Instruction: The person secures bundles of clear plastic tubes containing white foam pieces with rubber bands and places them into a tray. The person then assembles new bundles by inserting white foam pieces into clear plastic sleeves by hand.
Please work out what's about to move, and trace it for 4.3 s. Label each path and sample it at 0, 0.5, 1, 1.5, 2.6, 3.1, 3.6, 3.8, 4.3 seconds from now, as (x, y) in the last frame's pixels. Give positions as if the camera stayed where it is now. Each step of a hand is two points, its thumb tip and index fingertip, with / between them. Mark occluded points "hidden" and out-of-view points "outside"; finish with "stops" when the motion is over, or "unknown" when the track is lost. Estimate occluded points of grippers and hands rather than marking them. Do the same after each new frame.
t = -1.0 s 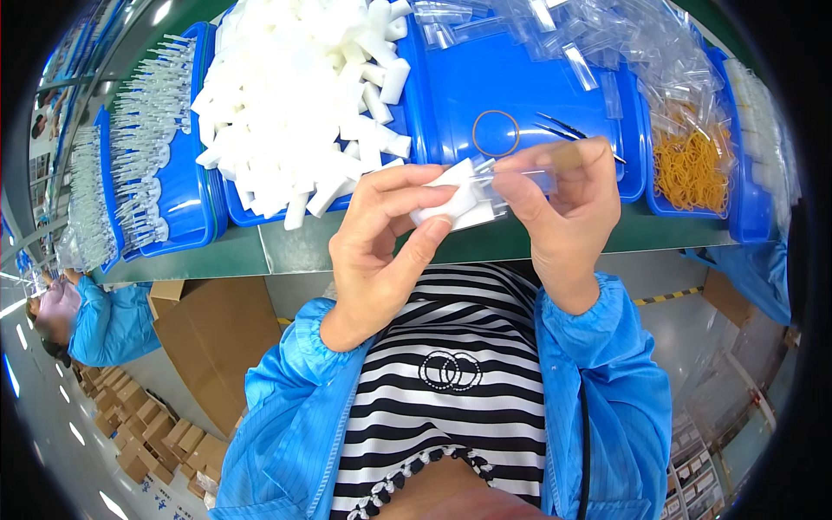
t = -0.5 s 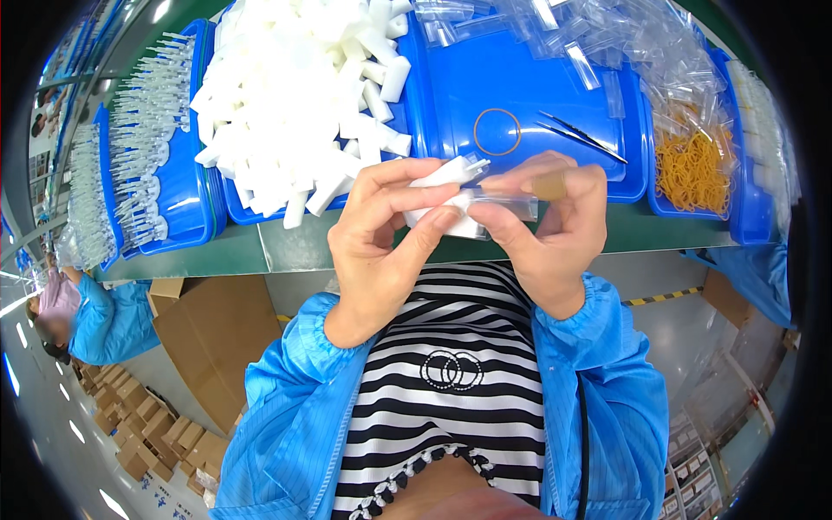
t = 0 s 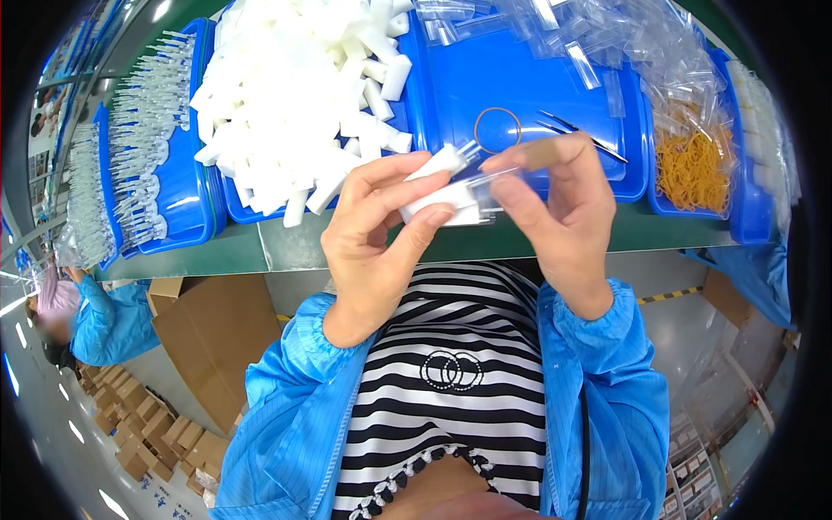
clear plastic sleeve: (494, 190) (514, 182) (513, 180) hidden hidden hidden hidden hidden hidden
clear plastic sleeve: hidden hidden hidden hidden (510, 152) (495, 182) (495, 192) (488, 188) (493, 144)
left hand: (445, 211)/(442, 174) (433, 219)/(423, 178) (445, 236)/(427, 189) (441, 227)/(441, 186) (436, 212)/(432, 176) (430, 208)/(429, 179) (437, 212)/(433, 188) (438, 213)/(432, 178) (428, 206)/(414, 152)
right hand: (488, 184)/(518, 157) (519, 170)/(542, 143) (497, 205)/(522, 172) (511, 160)/(512, 126) (506, 153)/(537, 108) (479, 190)/(521, 146) (476, 197)/(500, 164) (495, 183)/(513, 163) (483, 194)/(522, 110)

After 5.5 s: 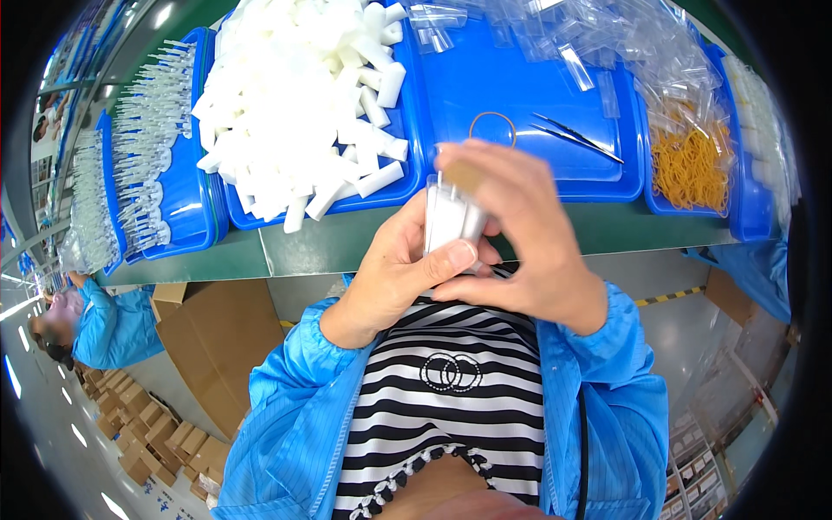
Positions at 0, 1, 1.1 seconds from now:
bundle of sleeved white foam pieces: (454, 221) (406, 204) (405, 204)
orange rubber band: (493, 133) (481, 208) (486, 212)
left hand: (465, 237)/(469, 176) (475, 221)/(448, 193) (474, 223)/(448, 195)
right hand: (463, 254)/(456, 167) (493, 218)/(492, 187) (500, 209)/(498, 175)

